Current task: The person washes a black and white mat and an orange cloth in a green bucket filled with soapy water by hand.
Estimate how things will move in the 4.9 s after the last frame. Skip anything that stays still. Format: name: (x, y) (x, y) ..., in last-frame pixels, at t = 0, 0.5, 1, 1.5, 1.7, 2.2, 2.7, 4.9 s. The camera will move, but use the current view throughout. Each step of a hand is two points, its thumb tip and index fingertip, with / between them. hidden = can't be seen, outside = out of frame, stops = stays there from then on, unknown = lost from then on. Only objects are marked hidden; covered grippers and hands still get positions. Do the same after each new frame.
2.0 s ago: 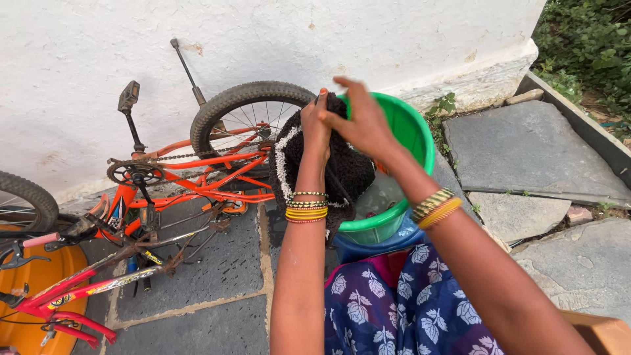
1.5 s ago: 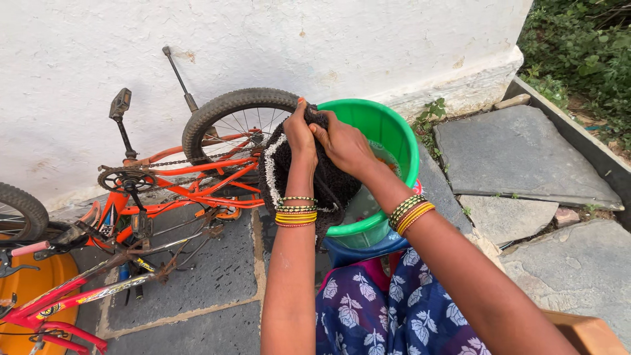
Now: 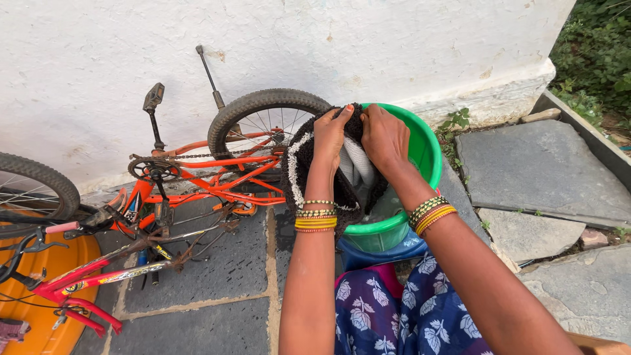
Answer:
left hand: (353, 107)/(354, 112) (348, 139)/(356, 135) (327, 160)/(349, 168) (334, 160)/(351, 147) (331, 161)/(348, 154) (326, 163)/(347, 155) (326, 161)/(345, 153) (336, 162)/(347, 154)
right hand: (364, 115)/(370, 118) (354, 124)/(359, 123) (346, 196)/(344, 173) (336, 158)/(347, 129) (341, 159)/(356, 134) (342, 184)/(345, 155) (364, 224)/(363, 199) outside/(556, 326)

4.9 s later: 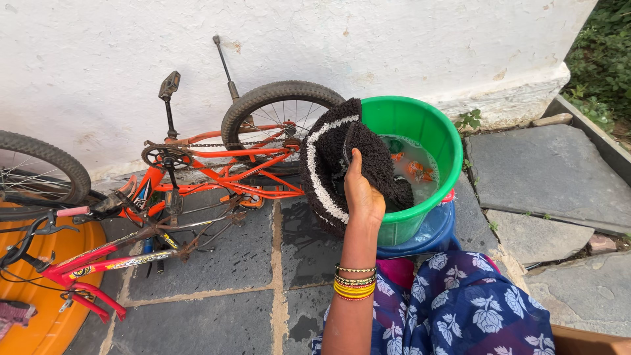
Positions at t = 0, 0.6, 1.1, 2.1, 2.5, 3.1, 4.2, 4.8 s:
black and white shaggy mat: (347, 166) (349, 167) (348, 167) (347, 166) (346, 163) (335, 157) (347, 160) (349, 156)
left hand: (355, 151)/(365, 144) (356, 152)/(365, 145) (356, 151)/(361, 146) (358, 150)/(361, 146) (348, 151)/(365, 141) (337, 157)/(359, 163) (342, 156)/(358, 145) (343, 153)/(356, 144)
right hand: (550, 354)/(569, 325) (538, 342)/(554, 317) (518, 338)/(525, 313) (474, 316)/(470, 287) (440, 237)/(431, 203) (363, 210)/(351, 171) (435, 207)/(447, 178) (456, 198)/(453, 182)

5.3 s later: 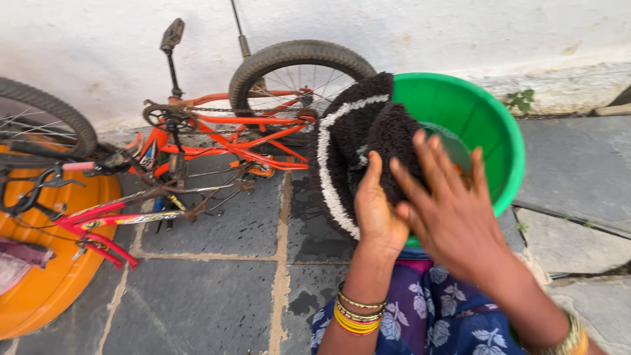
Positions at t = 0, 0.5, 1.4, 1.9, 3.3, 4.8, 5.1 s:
black and white shaggy mat: (363, 156) (362, 157) (362, 157) (379, 162) (386, 157) (382, 163) (382, 162)
right hand: (406, 208)/(400, 163) (398, 191)/(390, 147) (390, 207)/(386, 160) (508, 191)/(542, 158) (492, 194)/(502, 195) (480, 206)/(486, 179) (488, 206)/(500, 179)

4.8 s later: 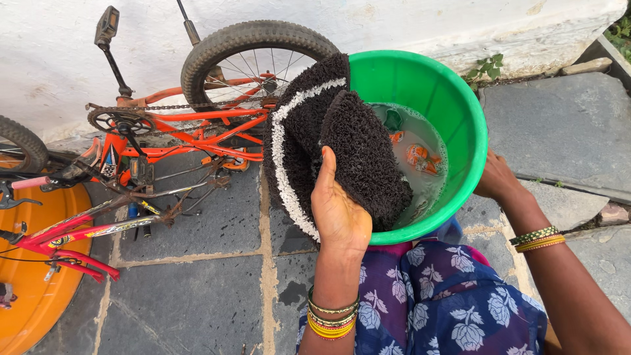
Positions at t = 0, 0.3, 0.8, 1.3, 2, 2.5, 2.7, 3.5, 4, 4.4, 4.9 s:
black and white shaggy mat: (333, 150) (334, 149) (334, 146) (325, 148) (320, 149) (319, 149) (319, 147) (324, 151) (323, 144) (320, 151) (321, 151)
left hand: (324, 152)/(342, 136) (326, 151)/(342, 134) (330, 147)/(351, 132) (332, 149)/(351, 133) (329, 150)/(353, 131) (330, 149)/(357, 134) (332, 149)/(355, 133) (333, 150)/(357, 149) (331, 146)/(357, 144) (333, 154)/(355, 143) (332, 154)/(351, 148)
right hand: (451, 180)/(455, 152) (458, 179)/(469, 150) (552, 148)/(500, 146) (368, 207)/(351, 160) (354, 186)/(343, 132) (351, 189)/(341, 133) (349, 178)/(349, 118) (358, 208)/(347, 155) (360, 216)/(345, 164) (351, 219)/(343, 165) (351, 203)/(346, 146)

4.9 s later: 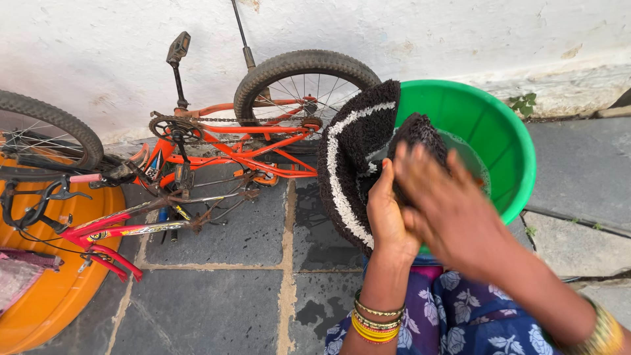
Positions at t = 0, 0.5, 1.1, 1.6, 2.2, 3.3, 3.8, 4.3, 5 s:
left hand: (383, 167)/(401, 163) (390, 165)/(408, 157) (384, 158)/(408, 144) (376, 166)/(390, 154) (379, 163)/(395, 151) (384, 164)/(397, 153) (371, 172)/(400, 169) (380, 164)/(400, 151) (367, 169)/(391, 158)
right hand: (407, 211)/(406, 158) (416, 176)/(423, 120) (440, 127)/(442, 91) (454, 172)/(461, 170) (391, 132)/(384, 147) (423, 106)/(404, 119) (426, 217)/(407, 204) (390, 152)/(385, 99) (398, 217)/(379, 170)

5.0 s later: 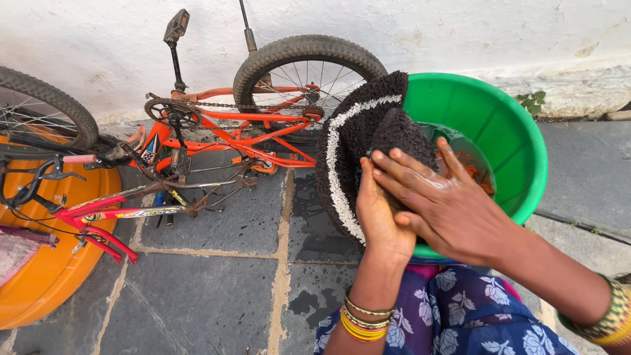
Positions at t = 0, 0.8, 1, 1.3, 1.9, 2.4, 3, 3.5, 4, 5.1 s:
left hand: (365, 165)/(390, 154) (372, 162)/(390, 147) (380, 161)/(395, 150) (386, 163)/(400, 151) (404, 162)/(412, 145) (392, 156)/(401, 147) (442, 184)/(411, 133) (405, 147)/(404, 160) (393, 148)/(407, 159) (445, 188)/(427, 184)
right hand: (396, 217)/(378, 167) (407, 187)/(414, 105) (403, 195)/(413, 117) (407, 172)/(430, 144) (436, 139)/(448, 147) (408, 185)/(420, 157) (443, 135)/(449, 155) (412, 182)/(431, 162) (420, 168)/(440, 156) (435, 153)/(448, 164)

